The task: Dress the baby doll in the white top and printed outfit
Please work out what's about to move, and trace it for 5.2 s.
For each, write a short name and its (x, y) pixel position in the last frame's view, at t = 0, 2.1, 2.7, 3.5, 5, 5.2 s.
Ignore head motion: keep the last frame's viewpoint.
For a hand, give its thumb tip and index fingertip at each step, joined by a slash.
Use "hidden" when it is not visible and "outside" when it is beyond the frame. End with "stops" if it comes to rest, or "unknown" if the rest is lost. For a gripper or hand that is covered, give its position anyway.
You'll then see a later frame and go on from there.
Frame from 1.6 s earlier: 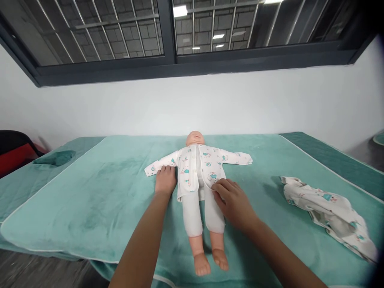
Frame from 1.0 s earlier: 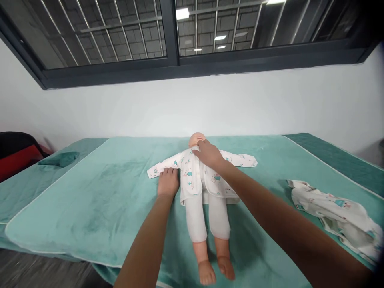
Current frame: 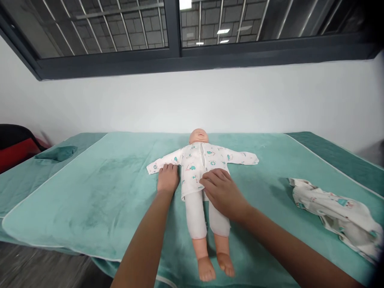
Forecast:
baby doll: (203, 184) (205, 168) stops
white printed baby top: (203, 166) (206, 155) (206, 154) (204, 154) stops
left hand: (175, 171)/(176, 171) (187, 154)/(188, 149) (187, 162)/(187, 158) (184, 165)/(182, 160) stops
right hand: (208, 187)/(202, 187) (224, 158)/(218, 150) (221, 160)/(217, 154) (229, 170)/(228, 167) (255, 144)/(256, 142) (257, 143)/(258, 140)

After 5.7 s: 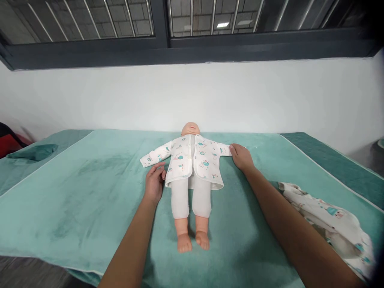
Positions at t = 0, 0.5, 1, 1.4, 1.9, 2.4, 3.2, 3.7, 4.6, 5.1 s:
white printed baby top: (194, 158) (192, 158) (188, 160) (188, 169) stops
white printed baby pants: (331, 221) (331, 221) (331, 221) (331, 221) (331, 221) (321, 235) (227, 283) outside hidden hidden
left hand: (164, 167)/(164, 163) (154, 166)/(145, 156) (134, 163)/(138, 152) (144, 161)/(146, 151) (144, 170)/(143, 165) (196, 258)/(201, 228) (193, 269)/(190, 221) (164, 230)/(162, 218) unknown
right hand: (231, 147)/(228, 146) (233, 154)/(235, 150) (232, 156)/(236, 150) (235, 178)/(239, 167) (305, 216)/(286, 199) (283, 198)/(283, 200) (222, 225)/(227, 225) (177, 259)/(195, 232) unknown

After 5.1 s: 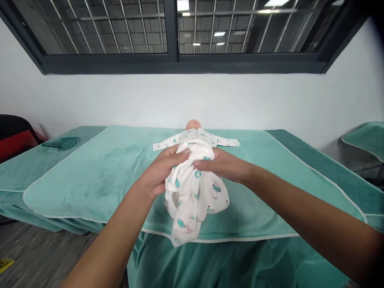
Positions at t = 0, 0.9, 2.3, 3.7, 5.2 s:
white printed baby pants: (193, 187) (194, 199) (203, 210) (199, 182) (200, 174)
left hand: (192, 153)/(197, 151) (191, 198)/(201, 175) (204, 194)/(206, 193) (214, 157)/(209, 156) (200, 153)/(199, 150)
right hand: (196, 164)/(188, 167) (203, 148)/(191, 152) (212, 195)/(208, 190) (214, 168)/(207, 163) (211, 157)/(211, 153)

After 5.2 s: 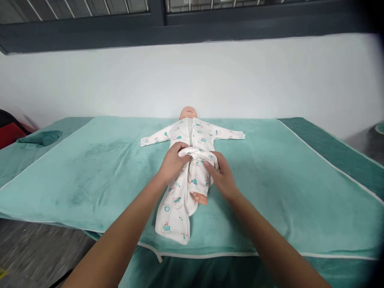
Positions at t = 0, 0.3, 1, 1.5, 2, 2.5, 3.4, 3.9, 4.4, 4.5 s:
white printed baby pants: (187, 187) (186, 184) (181, 184) (182, 183) (183, 179) (182, 179) (188, 170) (185, 175) (182, 181) (183, 187)
left hand: (190, 155)/(190, 151) (188, 156)/(187, 155) (187, 142)/(185, 149) (188, 144)/(184, 151) (189, 161)/(191, 160) (185, 145)/(188, 147) (184, 164)/(188, 162) (181, 166)/(186, 165) (176, 167)/(180, 166) (174, 175)/(178, 173)
right hand: (205, 161)/(205, 155) (189, 147)/(195, 150) (182, 162)/(188, 167) (183, 169)/(183, 170) (189, 154)/(184, 150) (183, 165)/(181, 163) (185, 161)/(179, 155) (188, 162)/(180, 158) (181, 171)/(175, 166) (180, 174)/(175, 171)

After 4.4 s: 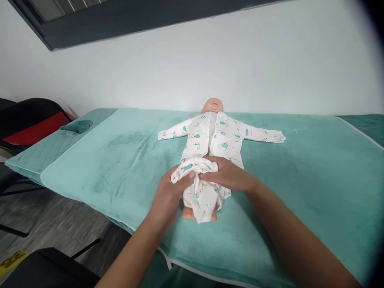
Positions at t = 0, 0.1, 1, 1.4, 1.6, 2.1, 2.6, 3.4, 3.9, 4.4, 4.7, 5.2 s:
white printed baby pants: (200, 186) (201, 194) (197, 216) (194, 204) (193, 197) (190, 183) (197, 186) (203, 185) (202, 185) (200, 193) (202, 193) (201, 189)
left hand: (196, 172)/(199, 170) (193, 183)/(197, 179) (178, 216)/(182, 212) (176, 199)/(180, 198) (173, 184)/(178, 188) (174, 156)/(173, 169) (179, 161)/(181, 163) (177, 139)/(179, 145) (184, 167)/(186, 165) (183, 180)/(181, 183) (181, 191)/(180, 190) (181, 174)/(179, 176)
right hand: (200, 176)/(193, 168) (199, 179)/(193, 174) (196, 192)/(199, 190) (193, 192)/(201, 189) (192, 197)/(199, 190) (196, 181)/(195, 180) (207, 175)/(211, 170) (233, 142)/(235, 149) (232, 173)/(233, 174) (224, 192)/(223, 191) (227, 196)/(229, 196) (229, 186)/(231, 187)

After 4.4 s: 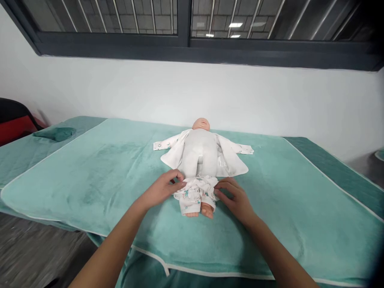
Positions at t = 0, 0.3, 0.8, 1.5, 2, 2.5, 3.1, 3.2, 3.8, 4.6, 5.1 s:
white printed baby pants: (197, 194) (198, 196) (197, 192) (197, 179) (200, 178) stops
left hand: (186, 182)/(183, 185) (184, 192)/(182, 192) (183, 178)/(181, 180) (182, 154)/(177, 157) (184, 154)/(181, 159) (184, 155)/(184, 156) (189, 163)/(188, 162) (189, 163)/(188, 162) (188, 157)/(184, 158) (187, 147)/(188, 144) (189, 139)/(189, 143)
right hand: (217, 192)/(216, 191) (218, 196)/(220, 196) (220, 187)/(221, 188) (218, 158)/(220, 164) (226, 151)/(223, 156) unknown

